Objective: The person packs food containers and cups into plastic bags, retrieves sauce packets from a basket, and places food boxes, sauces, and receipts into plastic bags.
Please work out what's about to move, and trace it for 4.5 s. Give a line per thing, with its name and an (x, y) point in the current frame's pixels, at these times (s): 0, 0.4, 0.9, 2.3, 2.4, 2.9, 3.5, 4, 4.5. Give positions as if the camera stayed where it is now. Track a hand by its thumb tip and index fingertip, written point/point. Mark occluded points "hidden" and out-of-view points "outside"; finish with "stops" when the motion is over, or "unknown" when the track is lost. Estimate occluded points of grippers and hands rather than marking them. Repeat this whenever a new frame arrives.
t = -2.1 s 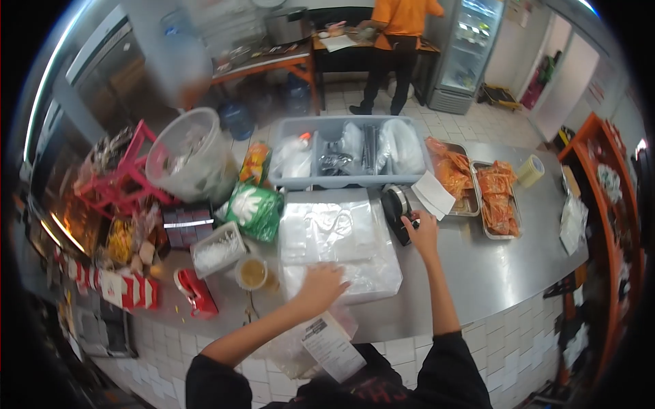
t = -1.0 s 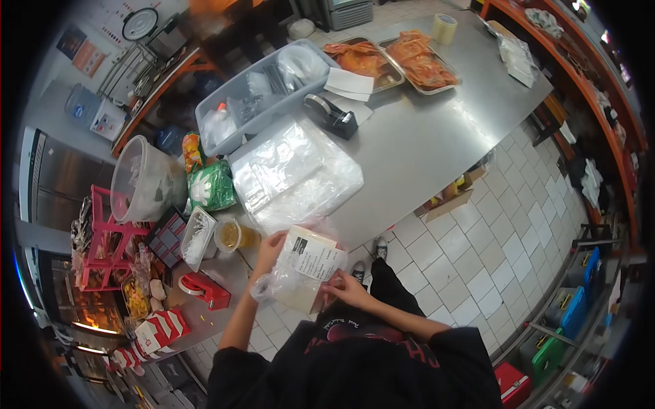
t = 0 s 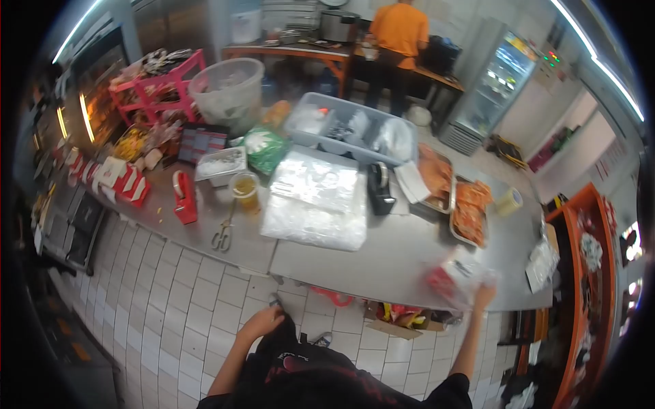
small bagged food box with receipt: (457, 279) (480, 262) stops
clear plastic carrier bag: (312, 221) (312, 221) (312, 221) (312, 221) (312, 221) (315, 222) (337, 188) (329, 221) (319, 208)
left hand: (282, 317)/(281, 310) (232, 353)/(231, 353) (92, 177)/(93, 180) (124, 163)/(125, 171) (111, 157)/(114, 160) (305, 220)/(303, 195) (272, 183)/(290, 182) (253, 234)/(270, 227) (244, 260)/(251, 258)
right hand: (479, 280)/(491, 273) (362, 203)/(365, 197) (314, 186)/(314, 183) (300, 222)/(303, 218) (301, 226)/(306, 218) (315, 185)/(314, 186) (366, 167)/(381, 149) (384, 165)/(377, 165) (355, 145)/(353, 154)

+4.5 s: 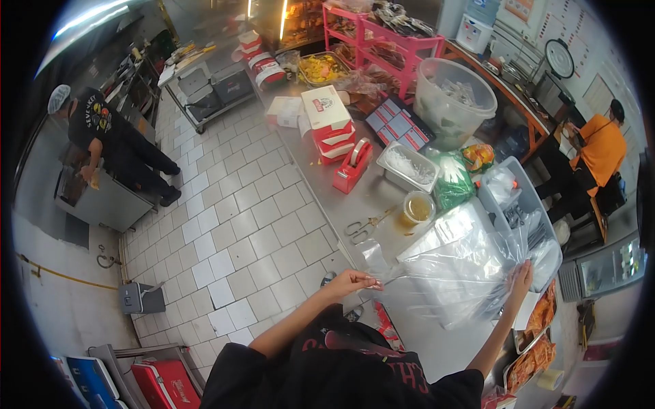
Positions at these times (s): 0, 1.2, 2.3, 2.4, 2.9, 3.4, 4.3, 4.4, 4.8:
clear plastic carrier bag: (455, 276) (329, 205) (429, 232) (426, 255) (426, 280) (418, 285) (443, 300) (433, 297) (432, 280)
red and cream food box: (325, 109) (325, 109) (497, 150) (498, 200) (405, 267) (405, 291) (430, 278) (418, 277) (414, 276)
left hand: (374, 282)/(380, 283) (289, 238)/(290, 208) (428, 246)/(457, 242) (409, 250)/(440, 243) (387, 284)/(402, 268) (440, 282)/(462, 276) (403, 323)/(403, 320) (391, 310)/(388, 313) (418, 337)/(432, 324)
right hand: (527, 262)/(519, 266) (370, 184)/(387, 185) (485, 186)/(549, 123) (455, 261)/(547, 199) (386, 288)/(425, 267) (403, 308)/(434, 291) (421, 273)/(449, 265) (402, 275)/(425, 269) (399, 286)/(437, 270)

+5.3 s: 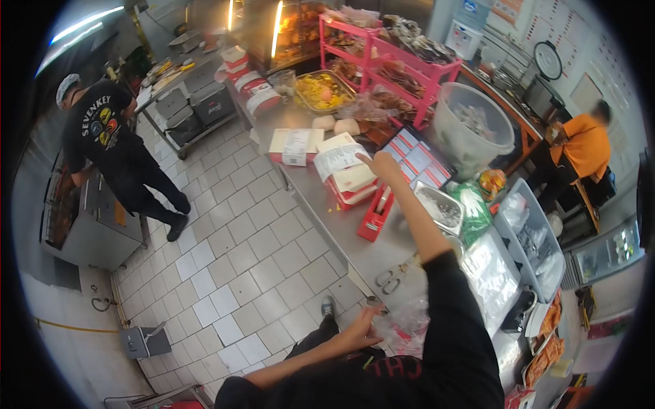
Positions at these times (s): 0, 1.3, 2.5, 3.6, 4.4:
clear plastic carrier bag: (404, 325) (391, 322) (467, 329) (464, 317) (503, 315)
red and cream food box: (346, 166) (352, 161) (448, 317) (460, 307) (460, 307)
red and cream food box: (354, 193) (354, 193) (354, 193) (354, 193) (461, 309)
left hand: (382, 339)/(384, 308) (382, 301)/(384, 301) (484, 351)/(486, 351) (473, 337)/(475, 327) (462, 301)/(472, 294)
right hand: (363, 163)/(377, 163) (336, 168)/(357, 134) (474, 341)/(485, 330) (381, 186)/(381, 173) (464, 336)/(491, 296)

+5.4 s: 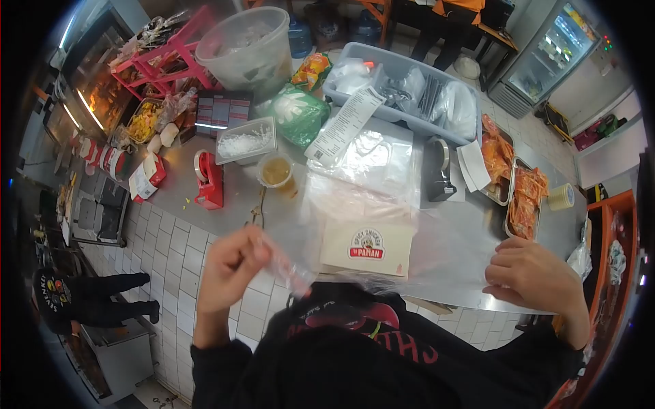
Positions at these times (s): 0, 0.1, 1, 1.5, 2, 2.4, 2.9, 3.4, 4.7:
clear plastic carrier bag: (368, 240) (372, 243) (352, 243) (335, 223) (301, 203) (300, 200) (304, 196) (318, 231) (360, 299)
red and cream food box: (366, 245) (369, 242) (352, 249) stops
thin clear plastic glove: hidden hidden hidden hidden hidden (353, 78) (355, 70) (380, 25) hidden
left hand: (263, 252)/(273, 261) (239, 222)/(255, 221) (237, 304)/(247, 306) (228, 272)/(242, 280) (236, 230)/(237, 227) (229, 229)/(229, 228) (236, 230)/(235, 230) (247, 252)/(242, 242) (239, 309)/(234, 302)
right hand: (484, 302)/(498, 281) (503, 290)/(521, 282) (382, 221)/(368, 207) (363, 43)/(361, 37) (362, 239)/(347, 245) (339, 81)/(345, 79) (358, 55)/(362, 53) (408, 34)/(410, 40) (475, 357)/(486, 350)

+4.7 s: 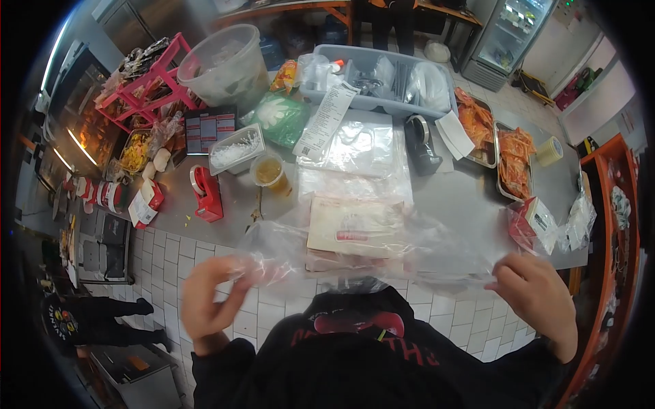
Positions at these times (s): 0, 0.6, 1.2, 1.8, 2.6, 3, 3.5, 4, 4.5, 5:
clear plastic carrier bag: (360, 243) (357, 248) (361, 238) (362, 243) (371, 172) (360, 215) (345, 201) (346, 212) (356, 211) (348, 206)
red and cream food box: (356, 231) (356, 231) (356, 231) (356, 239) (356, 171) (359, 220) (350, 222) stops
long printed receipt: (325, 121) (325, 121) (325, 121) (325, 121) (325, 121) (325, 121) (325, 121) (283, 92) (310, 91) (310, 91)
left hand: (247, 280)/(241, 269) (357, 256)/(350, 208) (389, 262)/(400, 256) (307, 251)/(292, 230) (341, 225)/(368, 221) (340, 204)/(337, 178) (353, 191)/(349, 174) (345, 203)/(347, 197) (345, 197)/(347, 189) (349, 192)/(340, 188)
right hand: (494, 294)/(504, 283) (380, 244)/(385, 228) (378, 246)/(364, 206) (369, 268)/(342, 262) (410, 159)/(407, 151) (371, 192)/(364, 170) (349, 154)/(324, 149) (239, 123)/(241, 120) (373, 190)/(366, 185) (360, 201)/(360, 191)

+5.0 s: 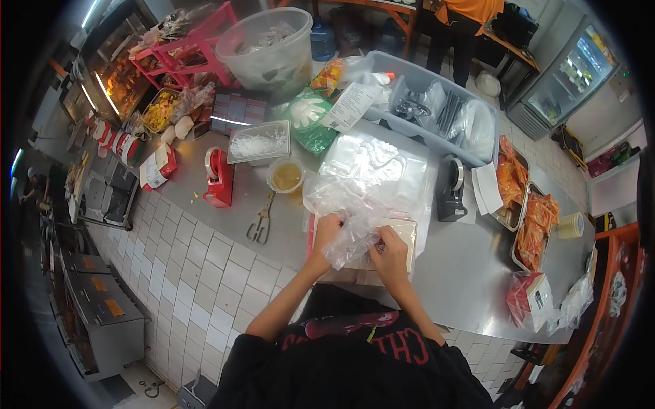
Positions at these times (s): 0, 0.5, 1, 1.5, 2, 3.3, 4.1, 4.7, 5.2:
clear plastic carrier bag: (358, 235) (357, 242) (355, 240) (348, 245) stops
long printed receipt: (350, 106) (350, 106) (350, 106) (364, 101) (414, 125) (401, 268) (394, 264) (386, 258) (386, 258)
strip of clear tape: hidden hidden hidden hidden hidden hidden hidden (461, 197) (463, 262)
left hand: (364, 230)/(355, 221) (358, 238)/(356, 228) (351, 244)/(354, 235) (344, 123)/(338, 104) (404, 120)/(399, 110) (384, 236)/(389, 217) (375, 259)/(397, 242) (452, 200)/(453, 197) (452, 227)/(457, 225)
right hand: (372, 242)/(375, 231) (379, 232)/(376, 232) (376, 243)/(372, 238) (466, 195)/(464, 196) (483, 223)/(480, 226) (404, 278)/(414, 251) (399, 223)/(415, 230) (461, 201)/(459, 209) (457, 295)/(457, 301)

